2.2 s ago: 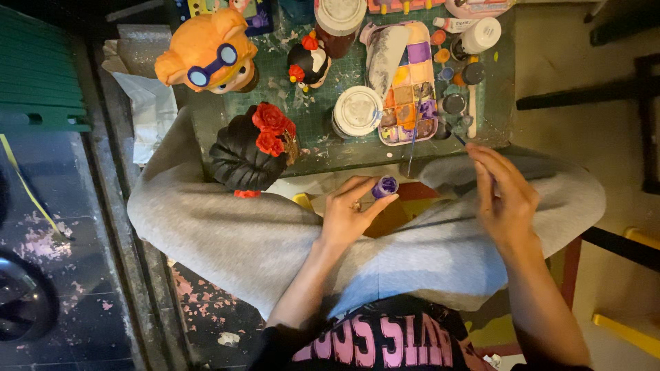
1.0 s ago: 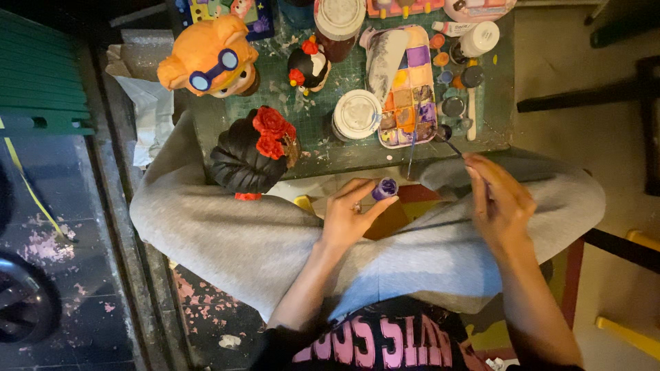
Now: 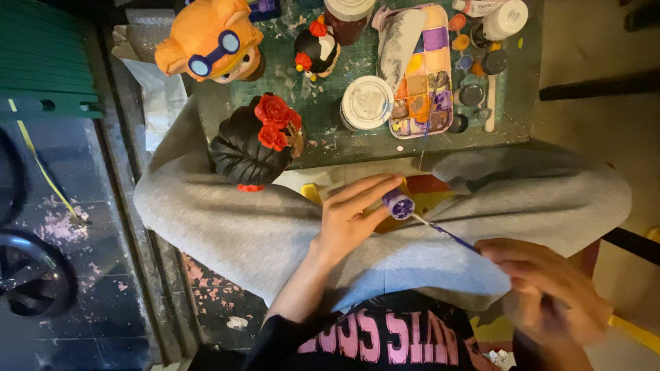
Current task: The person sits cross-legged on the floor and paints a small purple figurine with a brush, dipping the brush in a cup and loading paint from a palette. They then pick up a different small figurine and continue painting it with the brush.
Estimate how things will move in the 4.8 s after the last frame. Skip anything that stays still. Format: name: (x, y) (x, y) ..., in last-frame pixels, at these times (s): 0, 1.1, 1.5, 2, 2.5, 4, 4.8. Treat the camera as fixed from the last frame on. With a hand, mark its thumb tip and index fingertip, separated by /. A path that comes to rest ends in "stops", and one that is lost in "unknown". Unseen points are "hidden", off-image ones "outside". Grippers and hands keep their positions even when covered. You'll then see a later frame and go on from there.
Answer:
small purple paint jar: (399, 205) (399, 206) (399, 202) (399, 188) (410, 160) (409, 157) (406, 163)
thin blue-handled paintbrush: (462, 242) (460, 228) (480, 226) (516, 159) (475, 145) (474, 150) (515, 122)
left hand: (390, 207)/(395, 179) (388, 208)/(394, 181) (392, 205)/(394, 178) (399, 197)/(396, 169) (412, 175)/(407, 146) (412, 173)/(405, 146) (409, 179)/(402, 151)
right hand: (520, 275)/(519, 262) (483, 229)/(481, 225) (530, 230)/(511, 230) (562, 180)/(549, 173) (487, 156)/(486, 149) (479, 166)/(480, 157) (584, 135)/(564, 129)

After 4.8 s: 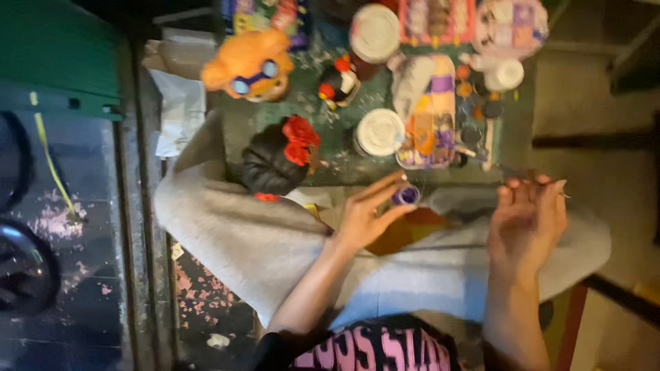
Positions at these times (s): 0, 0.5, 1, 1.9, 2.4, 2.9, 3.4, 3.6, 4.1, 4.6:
small purple paint jar: (406, 196) (391, 177) (385, 178) (374, 172) (376, 170) (376, 171) (369, 167) stops
thin blue-handled paintbrush: (505, 170) outside outside outside outside outside outside outside outside outside
left hand: (408, 210)/(404, 184) (394, 192)/(384, 170) (389, 191)/(379, 168) (382, 182)/(370, 163) (385, 182)/(373, 164) (384, 184)/(374, 165) (379, 180)/(369, 164) stops
right hand: (565, 188)/(547, 181) outside outside outside outside outside outside outside outside outside

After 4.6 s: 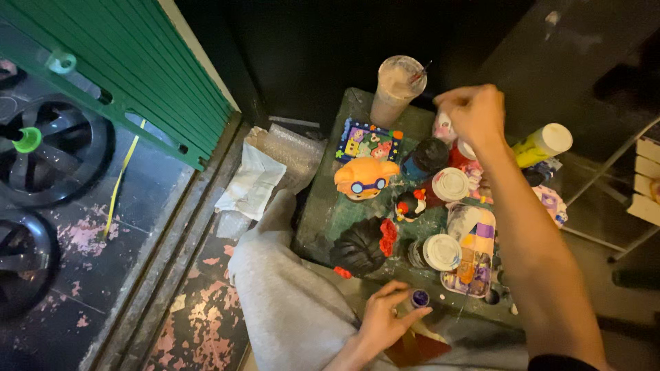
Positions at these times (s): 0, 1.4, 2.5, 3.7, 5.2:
small purple paint jar: (419, 299) (421, 304) (421, 315) (454, 352) (457, 369)
small black jar lid: (492, 297) (492, 297) (492, 297) (491, 324) (459, 365)
thin blue-handled paintbrush: (433, 99) (445, 98) hidden (533, 338) (501, 360)
left hand: (426, 313)/(417, 296) (429, 318)/(420, 300) (428, 330)/(422, 313) (457, 367)/(454, 341) outside/(464, 360)
right hand: (446, 100)/(442, 93) (455, 121)/(455, 119) (550, 330)/(543, 331) (489, 326)/(514, 331) outside

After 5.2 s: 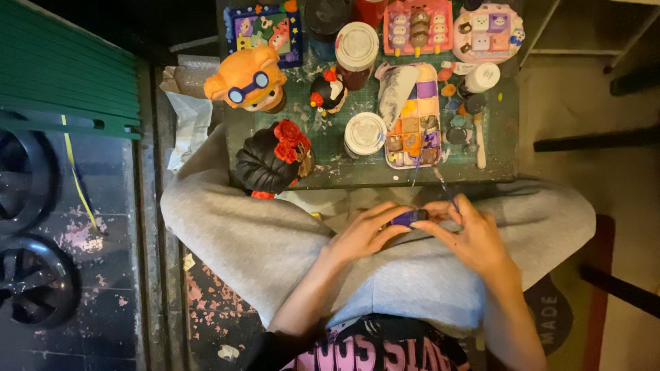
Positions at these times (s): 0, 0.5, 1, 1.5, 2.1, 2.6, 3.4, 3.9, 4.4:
small purple paint jar: (405, 218) (405, 217) (406, 219) (405, 220) (405, 222) (402, 223) (344, 175) (340, 155) (336, 138)
small black jar lid: (421, 215) (423, 218) (422, 220) (421, 220) (420, 221) (414, 220) (346, 172) (340, 152) (336, 138)
thin blue-handled paintbrush: (450, 196) (464, 194) (465, 201) (474, 201) (462, 200) (455, 196) (442, 197) (435, 206) (430, 212)
crumpled paint-stained tissue: hidden hidden hidden hidden hidden hidden (337, 196) (341, 179) (341, 204)
left hand: (407, 231)/(411, 209) (404, 229)/(410, 209) (406, 232)/(413, 208) (405, 232)/(413, 210) (405, 233)/(413, 211) (403, 234)/(408, 216) (353, 181)/(337, 167) (349, 160)/(330, 144) (356, 189)/(331, 170)
right hand: (422, 227)/(451, 219) (427, 231)/(454, 218) (433, 208)/(458, 218) (434, 219)/(453, 220) (423, 229)/(436, 214) (419, 233)/(429, 212) (452, 217)/(440, 232) (444, 226)/(433, 231) (438, 230)/(429, 228)

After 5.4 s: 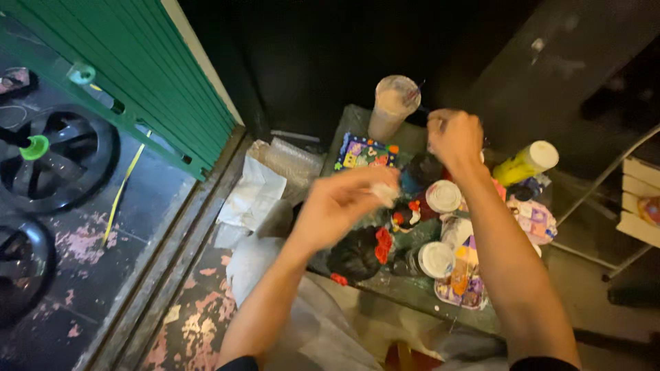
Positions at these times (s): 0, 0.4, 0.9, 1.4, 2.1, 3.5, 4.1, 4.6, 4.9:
thin blue-handled paintbrush: (426, 110) (425, 106) (434, 111) (450, 192) (460, 331) (439, 326) (448, 340) (446, 346) (453, 365)
crumpled paint-stained tissue: (384, 193) (355, 165) (355, 169) (363, 199) (441, 302) (424, 283) (431, 295) (433, 307) (435, 326)
left hand: (383, 199)/(392, 178) (353, 178)/(353, 154) (353, 182)/(354, 159) (363, 213)/(369, 186) (439, 323)/(453, 290) (434, 296)/(439, 268) (440, 309)/(448, 270) (440, 321)/(450, 270) (437, 340)/(448, 283)
right hand: (429, 118)/(426, 115) (430, 111)/(427, 108) (446, 127)/(447, 128) (465, 218)/(452, 229) (470, 354)/(451, 349) (440, 345)/(435, 335) (452, 365)/(454, 350) outside/(442, 369) outside

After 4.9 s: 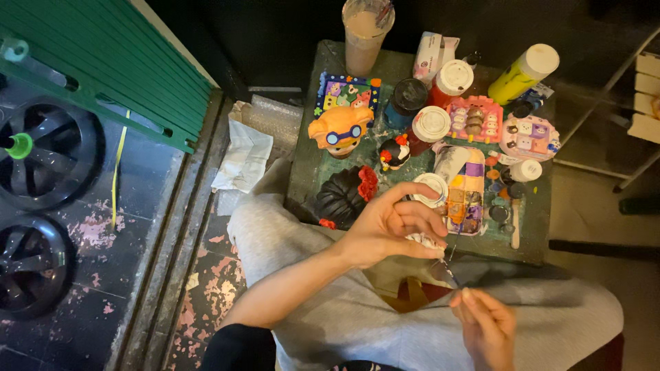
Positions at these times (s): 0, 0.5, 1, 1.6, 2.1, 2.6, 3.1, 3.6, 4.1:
thin blue-handled paintbrush: (456, 282) (481, 294) (485, 290) (479, 293) (481, 310) (492, 314) (498, 318) (585, 216) (620, 179)
crumpled paint-stained tissue: (425, 242) (417, 228) (445, 239) (439, 248) (437, 272) (443, 270) (444, 270) (453, 294) hidden
paint bottle with white cap: (525, 171) (525, 171) (525, 171) (525, 171) (525, 171) (525, 171) (525, 171) (525, 171) (559, 182)
left hand: (428, 255)/(436, 198) (423, 244)/(419, 188) (436, 262)/(446, 235) (434, 266)/(446, 226) (434, 275)/(448, 250) (442, 271)/(453, 249) (443, 273)/(453, 250) (452, 302)/(466, 297) (474, 290)/(475, 260)
right hand: (472, 298)/(459, 299) (507, 320)/(493, 315) (500, 315)/(498, 305) (494, 313)/(495, 300) (502, 330)/(497, 313) (510, 335)/(516, 319) (517, 338)/(523, 325) (544, 235)/(555, 236) (550, 195)/(583, 195)

